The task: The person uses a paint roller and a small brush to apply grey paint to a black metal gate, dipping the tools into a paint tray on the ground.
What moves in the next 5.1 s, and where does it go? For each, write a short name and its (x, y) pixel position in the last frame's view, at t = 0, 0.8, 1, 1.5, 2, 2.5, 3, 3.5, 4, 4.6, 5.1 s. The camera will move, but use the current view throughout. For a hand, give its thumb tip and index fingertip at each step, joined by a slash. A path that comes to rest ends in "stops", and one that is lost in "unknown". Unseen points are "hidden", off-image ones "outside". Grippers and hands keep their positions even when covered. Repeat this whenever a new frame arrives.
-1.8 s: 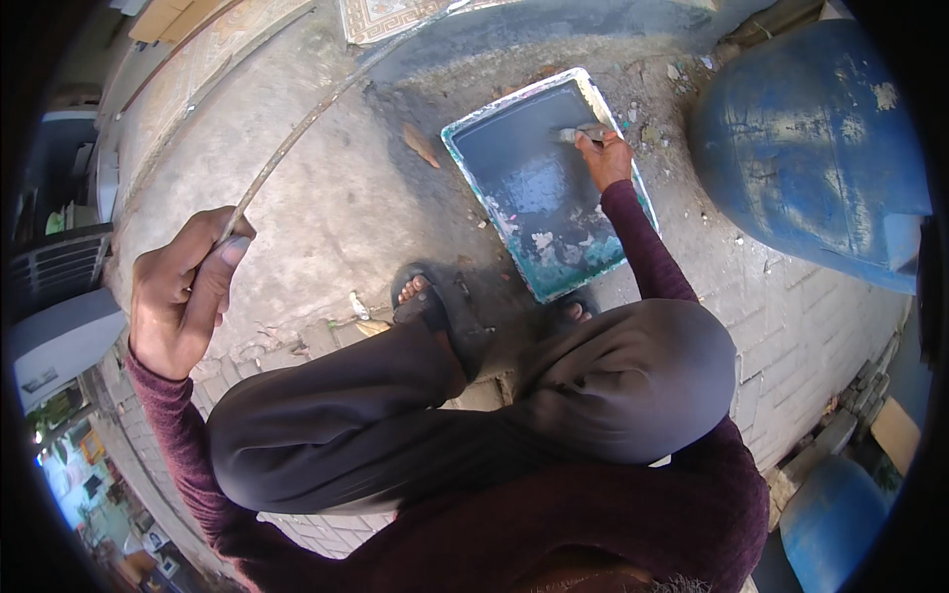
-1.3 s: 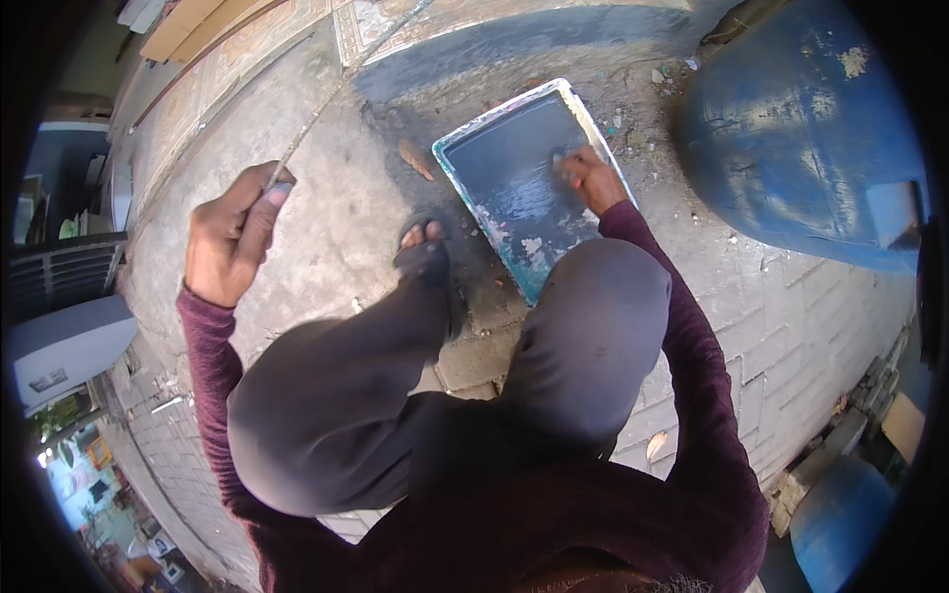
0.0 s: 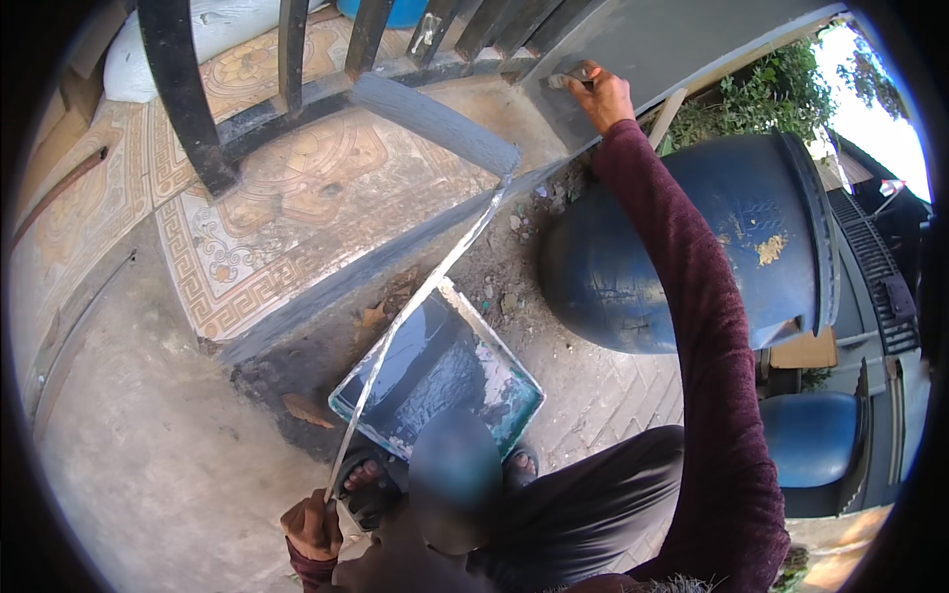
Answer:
long-handled paint roller with orange grip: (403, 316) (405, 334) (407, 323) (390, 311) (392, 320) (393, 317) (398, 313) (399, 313) (396, 308) (386, 301) (348, 304)
small paintbrush: (569, 79) (559, 68) (551, 79) (545, 90) (595, 43) (591, 45) (586, 41) (582, 60) (579, 60) (575, 84) (533, 235)
left hand: (330, 508)/(322, 492) (315, 509)/(311, 501) (311, 507)/(307, 498) (306, 507)/(301, 497) (306, 514)/(300, 503) (304, 513)/(301, 498) (304, 509)/(304, 493) (307, 510)/(305, 497) (310, 508)/(305, 497) (304, 513)/(300, 498) (305, 516)/(302, 504)
right hand: (569, 80)/(576, 70) (554, 70)/(561, 66) (547, 82)/(552, 76) (545, 98)/(539, 91) (593, 57)/(584, 43) (590, 47)/(590, 40) (586, 48)/(583, 40) (580, 67)/(578, 61) (584, 72)/(576, 63) (573, 86)/(577, 84) (536, 230)/(533, 233)

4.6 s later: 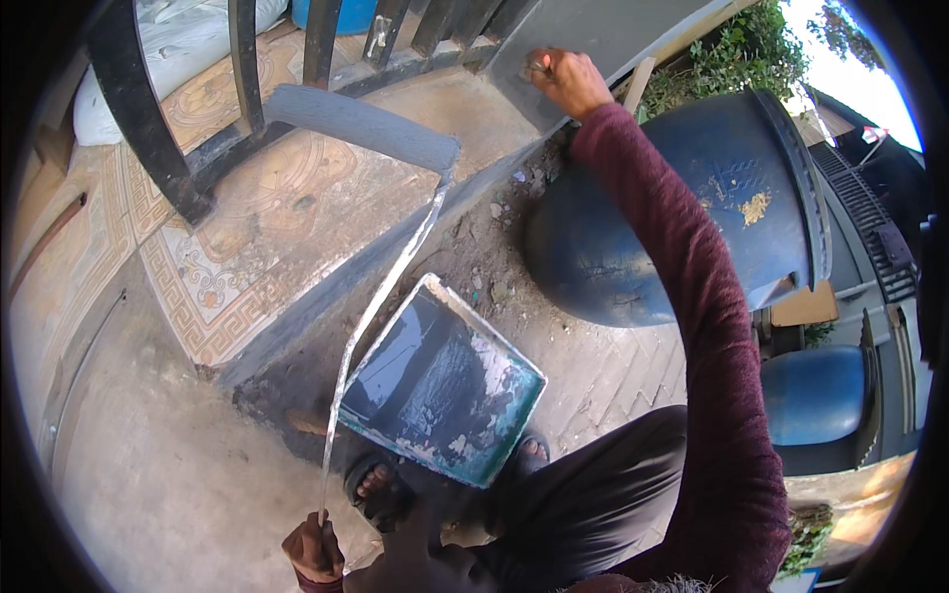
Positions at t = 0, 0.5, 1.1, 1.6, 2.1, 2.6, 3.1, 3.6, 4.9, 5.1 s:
long-handled paint roller with orange grip: (374, 305) (336, 314) (353, 350) (397, 300) (434, 299) (441, 295) (430, 296) (424, 293) (405, 288) (417, 290)
small paintbrush: (537, 65) (510, 222) (456, 320) (560, 230) outside outside outside outside hidden hidden
left hand: (319, 525)/(313, 511) (320, 528)/(315, 516) (333, 528)/(327, 517) (339, 509)/(335, 497) (342, 505)/(340, 495) (339, 500)/(345, 497) (334, 502)/(347, 513) (332, 498)/(345, 507) (339, 514)/(340, 509) (346, 532)/(345, 524)
right hand: (535, 68)/(539, 65) (512, 217)/(510, 221) (460, 327)/(455, 320) (563, 232)/(562, 231) outside outside outside outside unknown

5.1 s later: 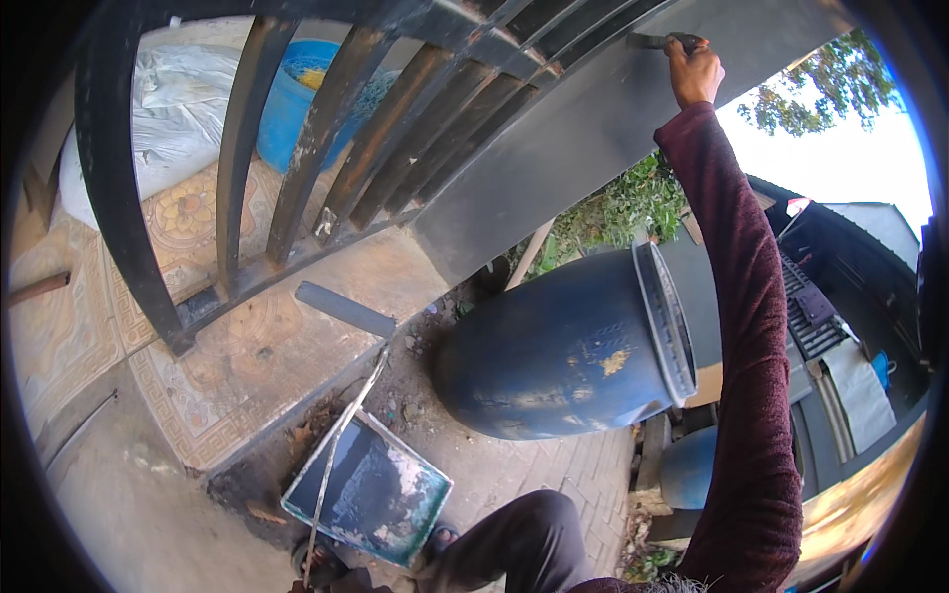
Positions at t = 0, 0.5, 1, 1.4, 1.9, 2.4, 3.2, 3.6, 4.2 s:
long-handled paint roller with orange grip: (347, 417) (339, 447) (350, 452) (346, 478) (365, 456) (372, 450) (370, 377) (394, 406) (415, 373)
small paintbrush: (663, 42) (620, 73) (730, 10) (664, 44) outside (721, 16) outside outside hidden
left hand: outside/(302, 588) outside outside outside unknown
right hand: (669, 36)/(677, 39) (623, 76)/(624, 69) (730, 13)/(730, 7) (665, 56)/(657, 39) outside (724, 22)/(716, 11) outside outside unknown

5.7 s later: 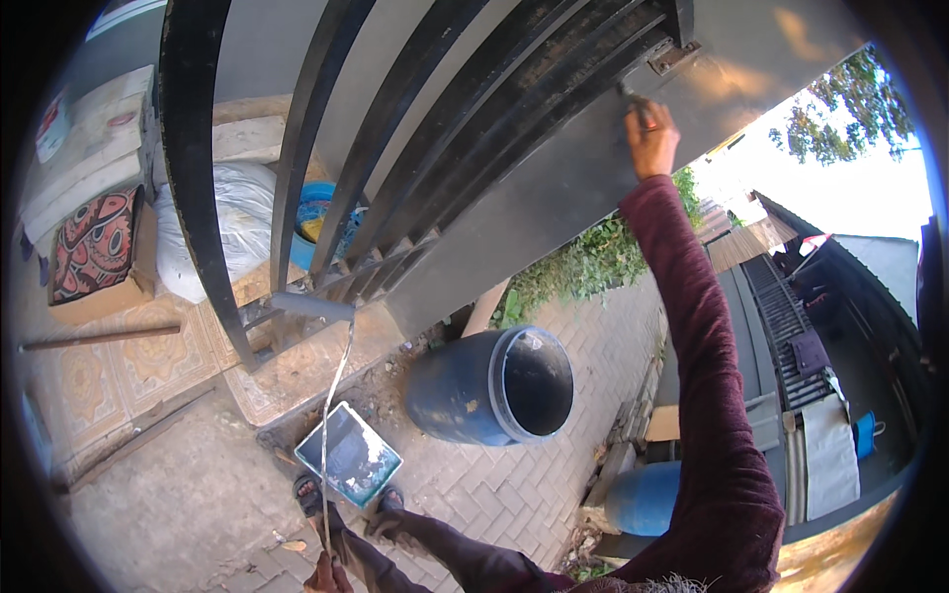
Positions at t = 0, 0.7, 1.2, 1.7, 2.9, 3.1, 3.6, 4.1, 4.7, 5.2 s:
long-handled paint roller with orange grip: (328, 406) (327, 413) (321, 416) (327, 427) (353, 498) (371, 531) (418, 573) (391, 569) (309, 568) (324, 556)
small paintbrush: (635, 101) (571, 161) (571, 169) (589, 164) (480, 475) (482, 505) (496, 557) (534, 502) (416, 313) (392, 300)
left hand: (337, 564)/(328, 552) (341, 570)/(330, 557) (331, 578)/(325, 566) (332, 585)/(327, 576) outside outside outside outside (393, 581)/(391, 573) (371, 554)/(369, 550)
right hand: (633, 111)/(638, 101) (571, 188)/(564, 168) (563, 195)/(562, 181) (580, 187)/(578, 173) (515, 460)/(506, 465) (504, 495)/(499, 504) (509, 561)/(497, 560) (532, 506)/(526, 498) (412, 316)/(415, 312) (384, 303)/(386, 292)

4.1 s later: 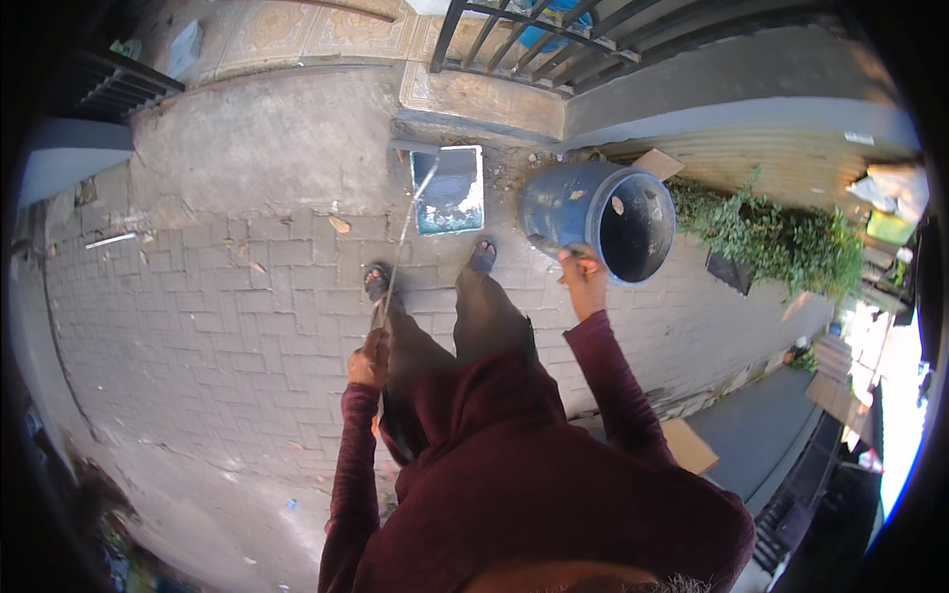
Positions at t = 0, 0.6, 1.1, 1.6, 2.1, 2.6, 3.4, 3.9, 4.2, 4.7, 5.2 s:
long-handled paint roller with orange grip: (406, 227) (345, 195) (360, 217) (365, 220) (365, 219) (356, 207) (355, 208) (358, 206) (355, 205) stops
small paintbrush: (565, 256) (588, 101) (573, 103) (574, 112) (571, 99) (536, 112) (479, 190) (453, 204) (471, 199) (458, 170) (460, 175)
left hand: (384, 343)/(384, 331) (392, 254)/(397, 253) (396, 242)/(397, 243) (395, 244)/(395, 244) (395, 242)/(395, 243) (395, 238)/(397, 239) (386, 236)/(390, 237) stops
right hand: (562, 255)/(562, 249) (583, 99)/(588, 101) (566, 100)/(573, 96) (566, 110)/(572, 109) (563, 97)/(571, 93) (533, 111)/(537, 108) (476, 189)/(477, 191) (452, 208)/(448, 202) (472, 196)/(472, 198) (462, 179)/(458, 169) (462, 185)/(459, 172)

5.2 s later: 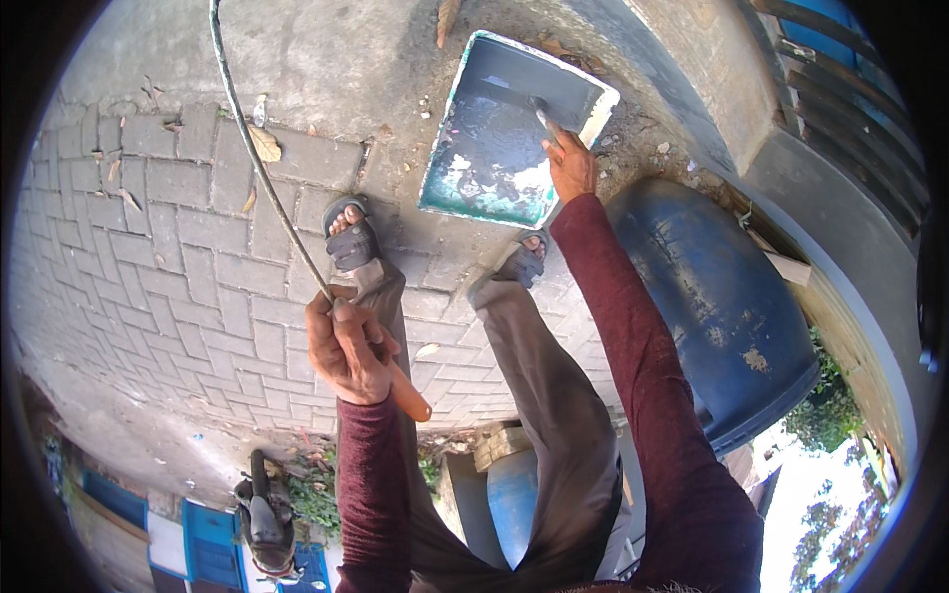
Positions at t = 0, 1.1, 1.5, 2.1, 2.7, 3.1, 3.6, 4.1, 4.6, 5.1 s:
long-handled paint roller with orange grip: (251, 151) (236, 197) (268, 215) (279, 216) (279, 213) (272, 214) (280, 213) stops
small paintbrush: (549, 123) (814, 154) (776, 163) (776, 159) (771, 169) (779, 152) (789, 135) (788, 139) (783, 139) (779, 135)
right hand: (545, 143)/(551, 117) (809, 156)/(805, 149) (775, 161)/(772, 155) (773, 159)/(771, 155) (772, 169)/(770, 163) (776, 155)/(778, 148) (785, 137)/(788, 129) (784, 142)/(788, 133) (782, 143)/(781, 135) (774, 142)/(781, 136)

